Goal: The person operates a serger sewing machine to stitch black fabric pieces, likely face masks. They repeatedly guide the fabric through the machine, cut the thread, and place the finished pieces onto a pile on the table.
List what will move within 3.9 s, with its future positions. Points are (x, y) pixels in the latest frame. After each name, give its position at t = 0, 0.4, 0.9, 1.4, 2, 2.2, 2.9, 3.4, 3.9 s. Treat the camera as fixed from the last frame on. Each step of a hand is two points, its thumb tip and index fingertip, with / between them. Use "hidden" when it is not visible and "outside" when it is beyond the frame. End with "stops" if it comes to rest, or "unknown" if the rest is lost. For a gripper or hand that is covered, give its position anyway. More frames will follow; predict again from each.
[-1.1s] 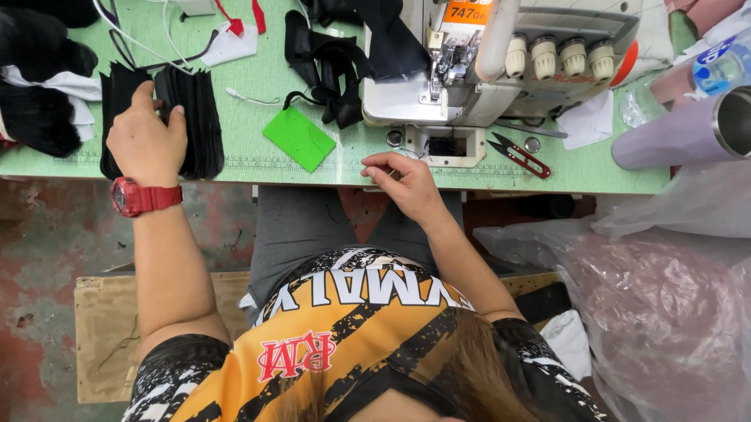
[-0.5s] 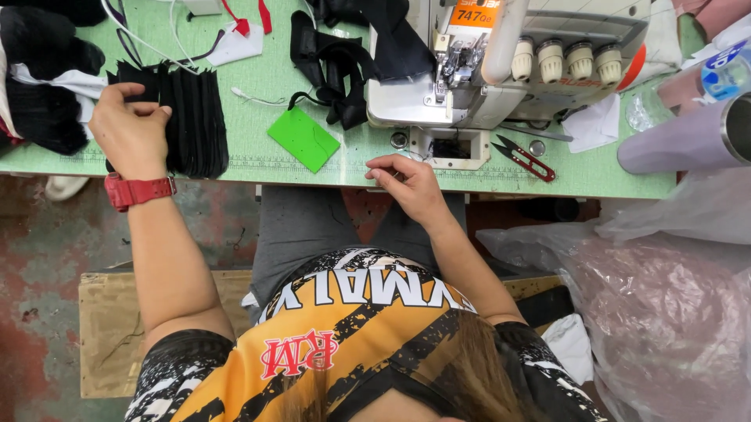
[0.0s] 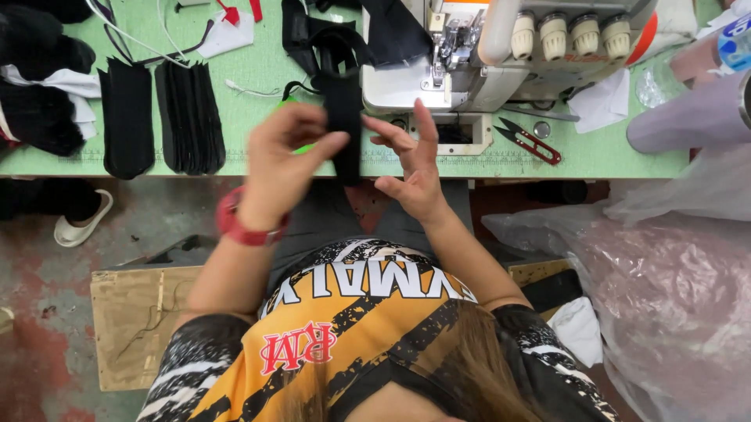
black fabric piece: (344, 123) (420, 126) (438, 120) (439, 114) (414, 39) (402, 24) (427, 45) hidden hidden
left hand: (339, 133)/(320, 114) (422, 104)/(429, 79) (441, 114)/(441, 85) (439, 120)/(441, 90) (427, 100)/(432, 80) (430, 100)/(432, 71) (441, 124)/(436, 69) (432, 137)/(434, 76) (437, 136)/(434, 69)
right hand: (375, 176)/(421, 101) (421, 155)/(432, 125) (434, 145)/(434, 128) (433, 146)/(432, 133) (438, 116)/(435, 106) (455, 130)/(454, 119) (454, 134)/(456, 123) (453, 135)/(452, 124) (450, 136)/(450, 125)

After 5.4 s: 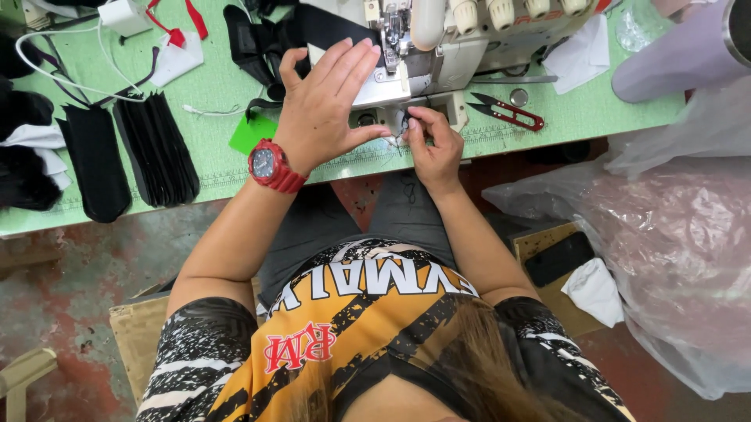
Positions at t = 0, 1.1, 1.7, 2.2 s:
black fabric piece: (333, 30) (336, 61) (334, 59) (336, 66)

